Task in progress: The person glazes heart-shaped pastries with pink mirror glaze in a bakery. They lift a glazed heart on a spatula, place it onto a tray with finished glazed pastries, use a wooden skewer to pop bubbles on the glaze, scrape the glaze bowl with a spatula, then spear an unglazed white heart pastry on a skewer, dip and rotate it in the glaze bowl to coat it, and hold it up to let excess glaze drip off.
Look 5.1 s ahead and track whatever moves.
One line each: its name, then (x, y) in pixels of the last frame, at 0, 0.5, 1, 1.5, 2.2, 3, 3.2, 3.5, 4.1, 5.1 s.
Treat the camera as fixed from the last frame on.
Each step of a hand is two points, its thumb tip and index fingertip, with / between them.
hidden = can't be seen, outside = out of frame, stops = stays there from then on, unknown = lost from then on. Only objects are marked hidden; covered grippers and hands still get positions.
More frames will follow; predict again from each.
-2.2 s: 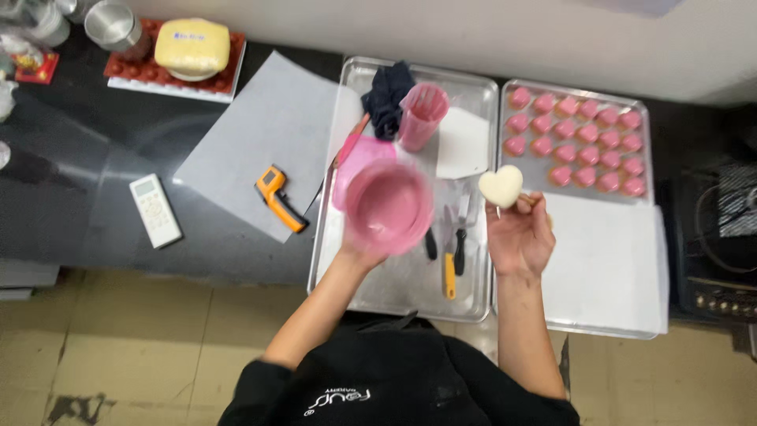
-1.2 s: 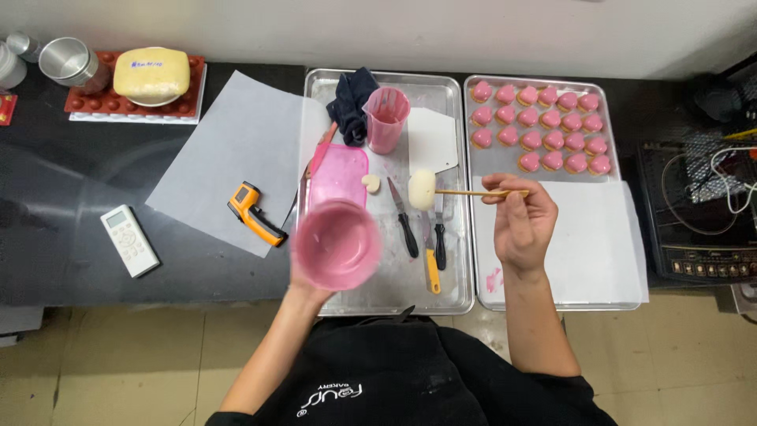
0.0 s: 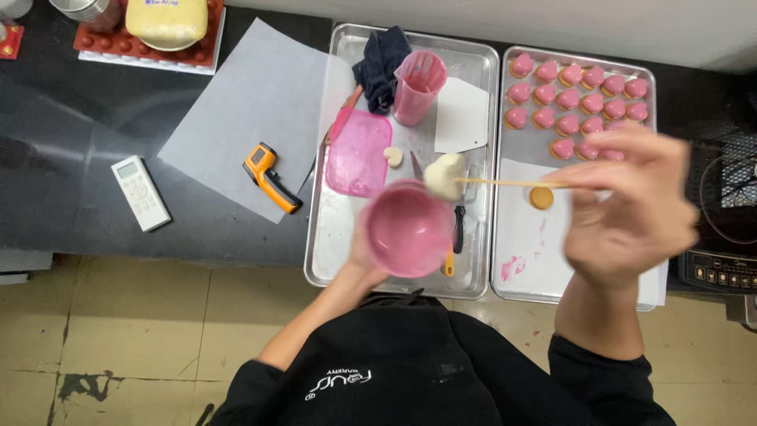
round tub of pink glaze: (408, 230) (396, 223) (395, 222) (368, 214) (402, 216) (408, 224) (360, 242) (368, 237) (345, 194) (378, 180)
heart-shaped pastry: (446, 178) (516, 148) (517, 136) (506, 175) (442, 195) (510, 175) (543, 178) (549, 157) (556, 129) (517, 124)
wooden skewer: (518, 183) (597, 154) (595, 142) (591, 186) (511, 201) (609, 185) (640, 188) (635, 174) (621, 167) (579, 152)
left hand: (369, 177)/(409, 169) (383, 180)/(413, 169) (377, 179)/(409, 168) (367, 176)/(405, 165) (354, 184)/(405, 178) (359, 188)/(402, 179) (335, 183)/(377, 175) (343, 182)/(381, 172) (344, 182)/(375, 164) (349, 173)/(382, 158)
right hand: (556, 171)/(562, 164) (676, 155)/(670, 144) (666, 140)/(658, 135) (644, 187)/(639, 175) (534, 192)/(544, 182) (699, 204)/(661, 190) (724, 196)/(689, 190) (702, 181)/(699, 172) (665, 191)/(663, 181) (627, 170)/(623, 163)

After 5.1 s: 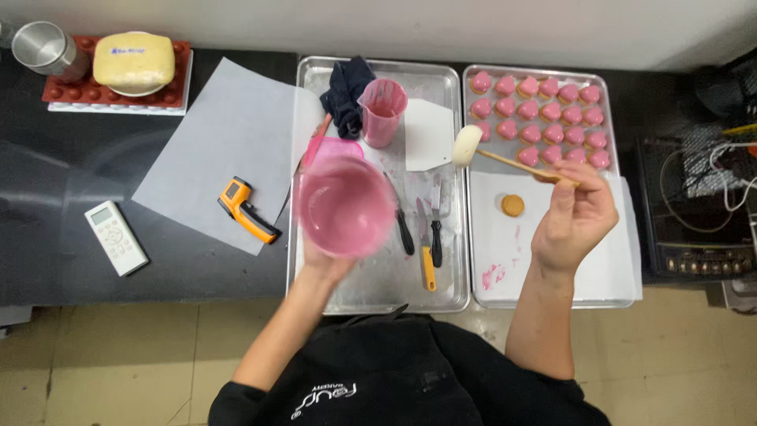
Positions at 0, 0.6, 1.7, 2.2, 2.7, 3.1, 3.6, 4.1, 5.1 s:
round tub of pink glaze: (345, 207) (373, 227) (354, 209) (341, 228) (353, 232) (316, 204) (322, 229) (350, 236) (380, 232)
heart-shaped pastry: (466, 146) (473, 149) (441, 169) (460, 157) (433, 169) (435, 177) (425, 179) (426, 183) (374, 230)
wooden skewer: (524, 167) (536, 171) (526, 171) (536, 162) (496, 172) (492, 180) (479, 184) (479, 188) (399, 232)
left hand: (316, 203)/(348, 186) (335, 204)/(357, 188) (313, 191)/(353, 175) (324, 206)/(355, 195) (308, 201)/(340, 185) (295, 197)/(325, 181) (298, 206)/(330, 193) (313, 208)/(343, 195) (327, 205)/(368, 200)
right hand: (567, 181)/(565, 174) (576, 181)/(577, 172) (550, 196)/(559, 174) (586, 165)/(586, 149) (536, 171)/(534, 166) (535, 181)/(530, 173) (518, 184)/(512, 178) (517, 189)/(510, 184) (412, 234)/(413, 230)

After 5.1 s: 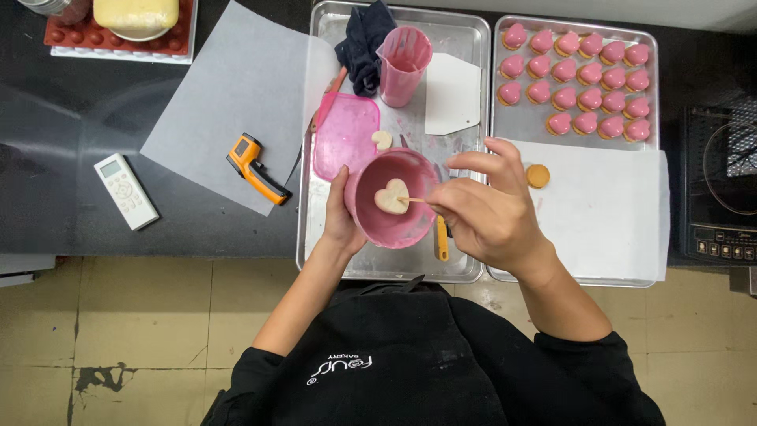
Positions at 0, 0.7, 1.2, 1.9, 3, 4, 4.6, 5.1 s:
round tub of pink glaze: (395, 199) (397, 209) (384, 178) (383, 178) (419, 238) stops
heart-shaped pastry: (392, 196) (386, 200) (377, 189) (407, 161) (496, 236) (514, 257) (513, 254) (518, 250)
wooden skewer: (419, 200) (403, 203) (421, 193) (453, 183) (483, 193) (494, 200) (496, 198) (497, 194)
left hand: (341, 168)/(385, 164) (351, 169)/(391, 163) (343, 167)/(383, 159) (325, 171)/(370, 155) (366, 206)/(413, 199) stops
right hand: (433, 202)/(435, 198) (410, 204)/(412, 198) (441, 193)/(450, 186) (467, 191)/(473, 187) (469, 195)/(481, 188) (481, 185)/(493, 187) (486, 183)/(496, 184) (480, 183)/(499, 182)

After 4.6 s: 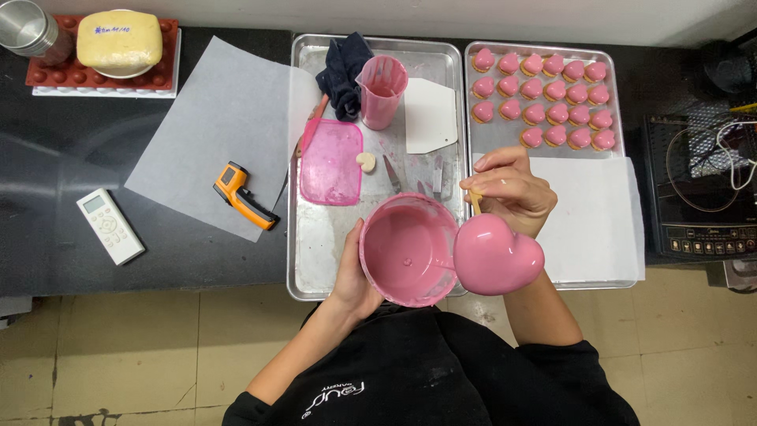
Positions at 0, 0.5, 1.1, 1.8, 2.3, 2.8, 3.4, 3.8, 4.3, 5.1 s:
round tub of pink glaze: (410, 250) (410, 246) (409, 243) (371, 218) (372, 219) (371, 227) stops
heart-shaped pastry: (497, 254) (500, 250) (495, 234) (426, 187) (427, 189) (414, 201) (386, 211) (370, 225) (371, 231) (395, 209)
wooden skewer: (475, 202) (476, 198) (474, 189) (458, 181) (457, 182) (446, 189) (429, 195) (415, 202) (417, 209) (432, 194)
left hand: (358, 222)/(402, 215) (359, 222)/(402, 215) (360, 219)/(402, 212) (344, 209)/(375, 206) (347, 216)/(375, 215) (346, 236)/(368, 242) (273, 220)/(281, 209) (326, 249)/(346, 222) (377, 222)/(373, 229) (363, 165)/(402, 208)
right hand: (466, 189)/(474, 188) (459, 189)/(476, 186) (458, 190)/(472, 184) (444, 191)/(452, 183) (447, 186)/(454, 180) (444, 187)/(452, 184) (444, 185)/(450, 184) (443, 193)/(444, 193) (443, 200)/(442, 200) (442, 186)/(450, 183)

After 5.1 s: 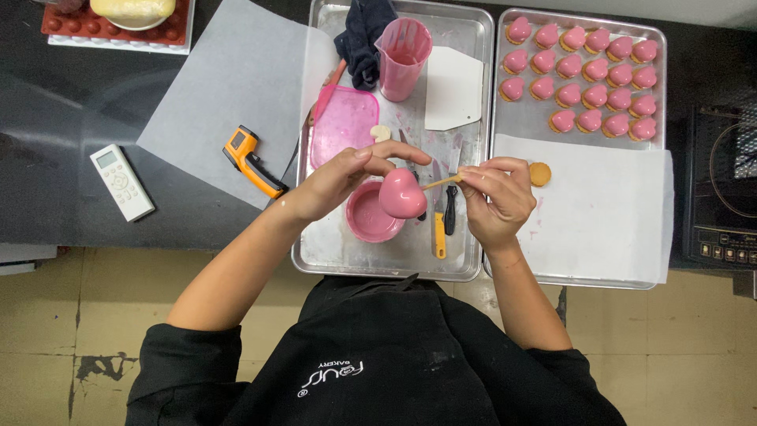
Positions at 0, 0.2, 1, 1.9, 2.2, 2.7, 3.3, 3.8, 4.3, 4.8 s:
heart-shaped pastry: (402, 195) (404, 193) (424, 186) (417, 179) (415, 178) (405, 182) (402, 197) (410, 200) (437, 187) (437, 177)
wooden skewer: (442, 182) (444, 180) (458, 177) (449, 176) (448, 176) (440, 170) (431, 177) stops
left hand: (369, 150)/(408, 197) (371, 143)/(421, 191) (367, 200)/(390, 187) (346, 240)/(353, 212) (334, 236)/(347, 215) (294, 174)/(341, 172) (342, 144)/(399, 200) (338, 160)/(392, 214) (365, 214)/(387, 183) (360, 238)/(359, 198)
right hand: (454, 175)/(462, 173) (452, 174)/(461, 173) (456, 175)/(464, 172) (447, 176)/(454, 170) (445, 176)/(452, 170) (439, 168)/(447, 165) (428, 176)/(434, 171) (427, 182)/(432, 175) (444, 177)/(447, 171) (443, 177)/(449, 170)

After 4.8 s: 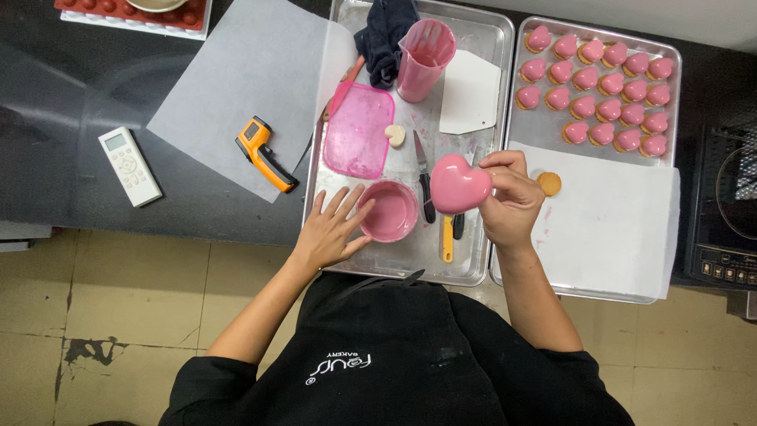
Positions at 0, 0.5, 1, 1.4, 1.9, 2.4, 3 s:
heart-shaped pastry: (459, 185) (444, 141) (404, 201) (384, 213) (389, 213) (404, 187) (426, 173)
wooden skewer: (455, 187) (455, 187) (445, 190) (433, 197) (436, 200) (449, 181) (468, 176)
left hand: (372, 239)/(373, 199) (351, 243)/(356, 215) (313, 162)/(376, 157) (371, 157)/(428, 152) (382, 152)/(427, 167) (365, 132)/(413, 187) (374, 158)/(422, 180)
right hand: (466, 185)/(472, 179) (456, 209)/(461, 199) (455, 186)/(460, 183) (452, 192)/(453, 189) (460, 193)/(462, 190) (469, 176)/(474, 176) (476, 174)/(485, 174)

